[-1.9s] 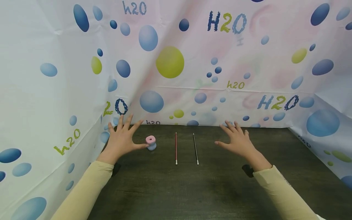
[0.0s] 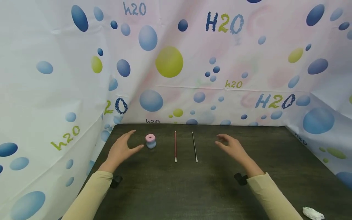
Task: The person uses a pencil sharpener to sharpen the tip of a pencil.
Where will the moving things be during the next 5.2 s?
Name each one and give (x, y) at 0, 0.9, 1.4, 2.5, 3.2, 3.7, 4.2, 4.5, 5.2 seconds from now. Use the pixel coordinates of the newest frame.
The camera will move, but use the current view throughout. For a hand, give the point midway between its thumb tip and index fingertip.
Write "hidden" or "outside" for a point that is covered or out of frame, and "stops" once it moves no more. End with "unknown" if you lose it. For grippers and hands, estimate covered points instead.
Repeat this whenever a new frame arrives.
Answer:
left hand: (137, 138) (140, 138) (142, 137) (148, 139) stops
right hand: (217, 139) (211, 139) (207, 140) (198, 143) (196, 145) stops

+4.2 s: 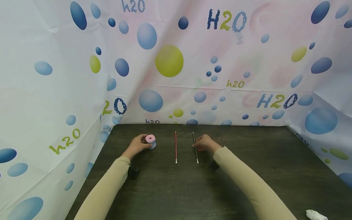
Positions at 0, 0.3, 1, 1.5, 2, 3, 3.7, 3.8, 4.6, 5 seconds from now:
blue pencil sharpener with pink top: (151, 142) (151, 142) (151, 141) (151, 141) (151, 140) (148, 136) (147, 135) (147, 135) (150, 135) (152, 135)
black pencil: (195, 147) (195, 148) (196, 147) (197, 146) (197, 146) (201, 142) (206, 137) (206, 137) (211, 133) (215, 130)
left hand: (149, 141) (148, 141) (149, 141) (149, 141) (149, 141) (146, 135) (145, 134) (145, 134) (149, 134) (150, 134)
right hand: (194, 145) (193, 146) (196, 146) (195, 144) (195, 142) (200, 139) (203, 133) (204, 132) (208, 129) (213, 126)

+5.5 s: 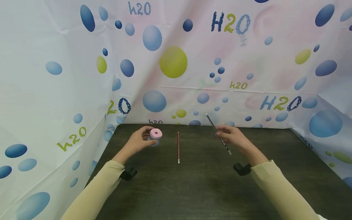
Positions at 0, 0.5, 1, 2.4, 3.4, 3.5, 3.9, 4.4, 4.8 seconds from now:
blue pencil sharpener with pink top: (155, 136) (157, 140) (161, 144) (169, 152) (171, 152) (171, 152) (173, 155) (172, 150) (173, 149)
black pencil: (219, 134) (215, 140) (208, 146) (198, 152) (199, 152) (200, 153) (201, 157) (201, 151) (203, 150)
left hand: (154, 135) (157, 139) (162, 143) (172, 153) (175, 153) (176, 154) (177, 156) (169, 147) (172, 148)
right hand: (216, 130) (213, 138) (206, 146) (198, 154) (190, 153) (190, 154) (191, 157) (195, 150) (195, 150)

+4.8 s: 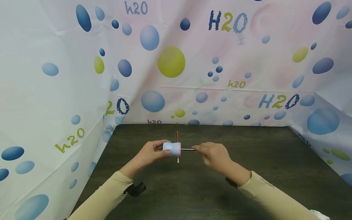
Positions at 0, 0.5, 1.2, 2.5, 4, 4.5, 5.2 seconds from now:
blue pencil sharpener with pink top: (172, 149) (173, 149) (173, 149) (174, 149) (177, 150) (179, 148) (177, 153)
left hand: (171, 148) (171, 146) (167, 148) (169, 150) (171, 152) (171, 143) (172, 155)
right hand: (194, 149) (195, 152) (196, 153) (197, 155) (199, 155) (201, 151) (200, 151)

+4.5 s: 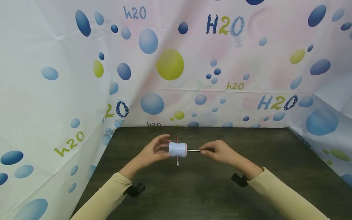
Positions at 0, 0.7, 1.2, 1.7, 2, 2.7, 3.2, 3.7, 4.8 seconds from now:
blue pencil sharpener with pink top: (178, 150) (176, 155) (176, 154) (177, 154) (178, 157) (178, 152) (178, 154) (181, 157) (179, 159)
black pencil: (207, 152) (205, 152) (205, 155) (206, 152) (207, 152) (206, 155) (208, 151) (210, 161) (208, 164)
left hand: (170, 145) (171, 158) (172, 154) (171, 155) (172, 159) (174, 154) (174, 155) (176, 159) (174, 163)
right hand: (200, 153) (199, 153) (198, 156) (199, 154) (200, 154) (199, 155) (203, 150) (202, 161) (200, 164)

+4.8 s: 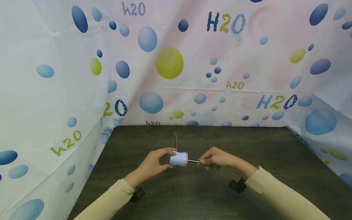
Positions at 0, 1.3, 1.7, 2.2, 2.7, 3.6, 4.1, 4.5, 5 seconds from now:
blue pencil sharpener with pink top: (179, 159) (177, 157) (176, 159) (177, 159) (180, 151) (180, 160) stops
black pencil: (207, 163) (206, 157) (204, 154) (206, 159) (208, 153) (208, 159) (207, 155) (207, 164) (208, 156)
left hand: (173, 162) (172, 158) (170, 157) (173, 161) (171, 151) (174, 161) (173, 158) (175, 162) (172, 161)
right hand: (199, 164) (198, 158) (198, 153) (197, 160) (199, 155) (199, 160) (199, 155) (198, 164) (202, 156)

